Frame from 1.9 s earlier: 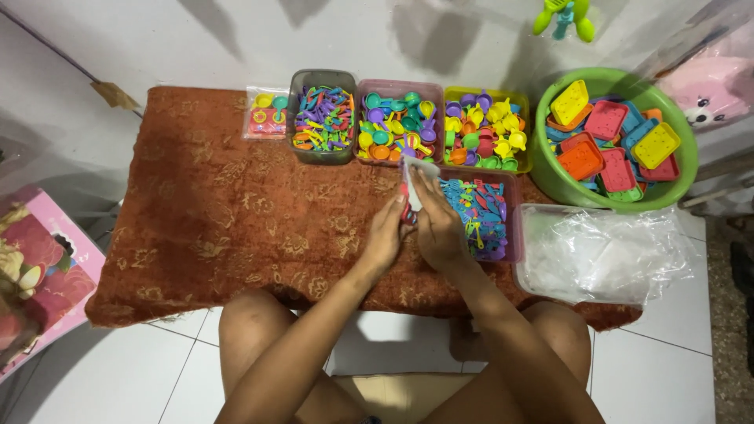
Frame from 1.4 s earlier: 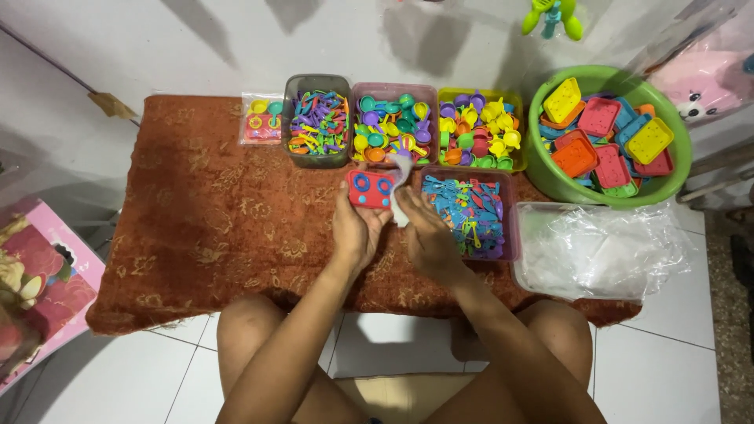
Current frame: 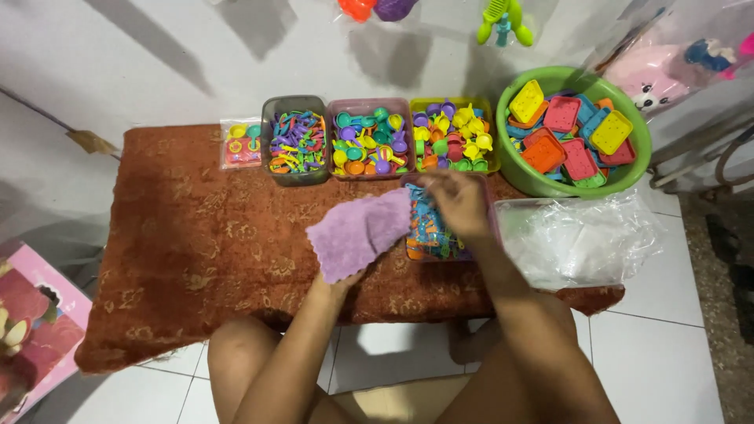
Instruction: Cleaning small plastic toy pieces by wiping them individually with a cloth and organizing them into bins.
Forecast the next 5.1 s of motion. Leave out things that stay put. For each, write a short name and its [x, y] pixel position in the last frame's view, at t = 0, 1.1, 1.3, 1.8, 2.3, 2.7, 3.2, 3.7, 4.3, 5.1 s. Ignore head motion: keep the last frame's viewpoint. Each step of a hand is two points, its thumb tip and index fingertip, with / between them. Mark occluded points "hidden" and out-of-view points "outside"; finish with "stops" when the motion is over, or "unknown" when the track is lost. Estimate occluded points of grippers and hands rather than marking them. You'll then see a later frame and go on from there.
purple and white cloth: [358, 233] [363, 230] [360, 228] [354, 236] [365, 241] [392, 246] [398, 237] [383, 240] [374, 233] [379, 233]
left hand: [370, 219]/[377, 205] [309, 264]/[310, 251] [303, 268]/[305, 255] [332, 249]/[334, 237] [370, 225]/[371, 213] [383, 225]/[380, 211] [378, 214]/[378, 209] [373, 214]/[374, 208] [366, 219]/[361, 207] [369, 221]/[371, 211]
right hand: [425, 181]/[422, 171] [407, 210]/[393, 198] [406, 222]/[399, 214] [370, 232]/[370, 224] [380, 231]/[385, 235] [390, 222]/[385, 231] [386, 236]/[388, 229] [375, 229]/[376, 218] [390, 218]/[382, 211] [386, 220]/[387, 210]

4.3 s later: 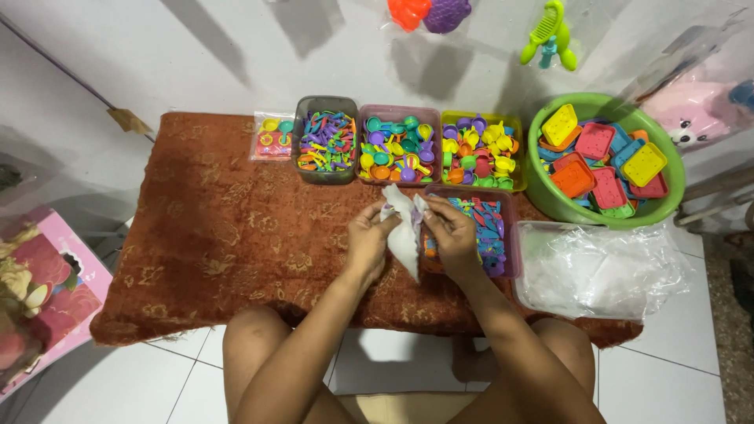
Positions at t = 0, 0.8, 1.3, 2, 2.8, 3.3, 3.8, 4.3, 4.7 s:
purple and white cloth: [404, 230] [409, 230] [413, 219] [417, 220] [413, 225] [413, 233] [412, 221] [411, 236] [409, 219]
left hand: [397, 215]/[392, 202] [401, 217]/[405, 208] [404, 217]/[404, 196] [412, 226]/[402, 199] [405, 221]/[404, 207] [407, 226]/[408, 208] [406, 224]/[403, 214] [402, 226]/[419, 213] [403, 217]/[403, 205]

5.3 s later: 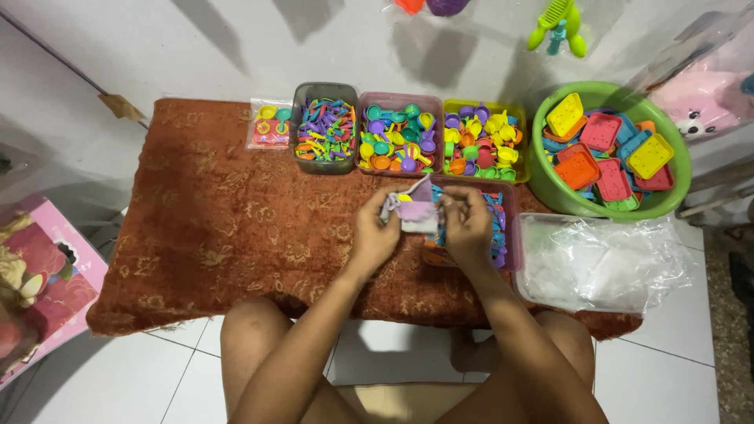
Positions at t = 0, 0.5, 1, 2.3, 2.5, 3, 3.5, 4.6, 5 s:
purple and white cloth: [416, 208] [405, 211] [409, 219] [413, 290] [414, 316] [429, 334] [425, 343] [424, 353] [424, 338]
yellow toy pot: [404, 198] [406, 201] hidden hidden hidden hidden hidden [428, 332] [427, 322]
left hand: [401, 215]/[406, 196] [403, 211]/[403, 195] [407, 214]/[406, 195] [406, 289]/[415, 267] [416, 312]/[423, 286] [425, 330]/[441, 311] [418, 336]/[428, 319] [425, 349]/[426, 326] [401, 321]/[413, 317]
right hand: [442, 202]/[440, 194] [428, 207]/[419, 189] [418, 213]/[418, 204] [424, 282]/[425, 277] [427, 299]/[429, 295] [441, 317]/[443, 312] [440, 327]/[442, 321] [437, 337]/[439, 332] [442, 329]/[446, 322]

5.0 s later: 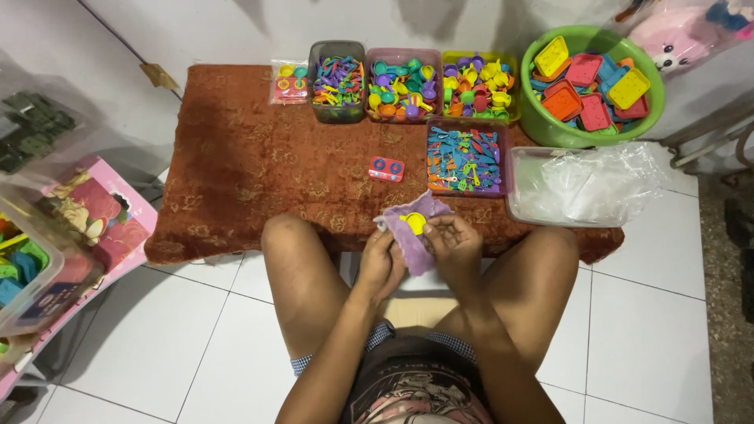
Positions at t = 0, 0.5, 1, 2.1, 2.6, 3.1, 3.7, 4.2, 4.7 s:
yellow toy pot: [415, 223] [425, 223] [416, 231] hidden [416, 226] [411, 229] [429, 227] [424, 227] [426, 235]
left hand: [393, 222]/[403, 220] [385, 226]/[399, 220] [392, 225]/[409, 225] [413, 225]/[407, 210] [406, 222]/[405, 211] [391, 225]/[401, 222] [382, 227]/[392, 225] [408, 233]/[411, 211] [413, 240]/[405, 208]
right hand: [427, 227]/[431, 224] [438, 224]/[440, 218] [427, 225]/[424, 224] [421, 238]/[415, 237] [424, 230]/[420, 226] [413, 237]/[415, 227] [421, 236]/[427, 217] [419, 238]/[431, 214] [426, 228]/[435, 213]

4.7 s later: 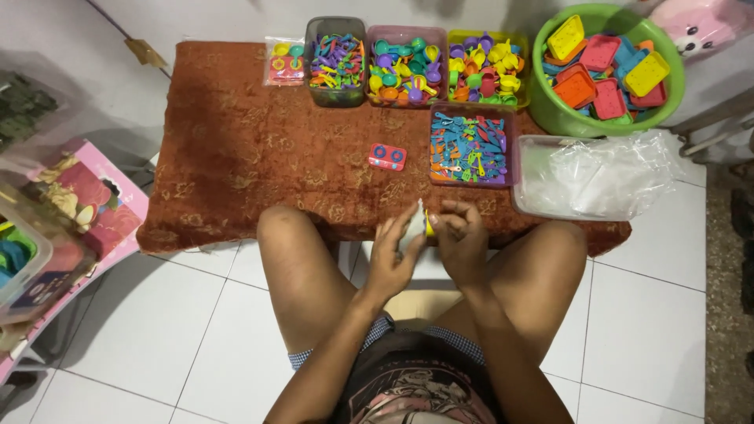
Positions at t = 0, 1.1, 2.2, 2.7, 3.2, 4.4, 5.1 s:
purple and white cloth: [413, 228] [360, 188] [337, 172] [342, 170] [390, 227] [414, 250] [414, 258]
yellow toy pot: [429, 226] hidden [386, 174] stops
purple toy pan: hidden hidden hidden [350, 160] [390, 225] [432, 232] [423, 244]
left hand: [416, 234]/[407, 201] [337, 173]/[339, 165] [315, 165]/[332, 156] [326, 155]/[337, 158] [387, 216]/[380, 224] [408, 245]/[406, 235] [408, 256]/[413, 237]
right hand: [430, 221]/[439, 205] [375, 175]/[372, 166] [418, 76]/[418, 68] [359, 160]/[357, 161] [406, 241]/[404, 237] [418, 244]/[423, 242] [418, 242]/[423, 249]

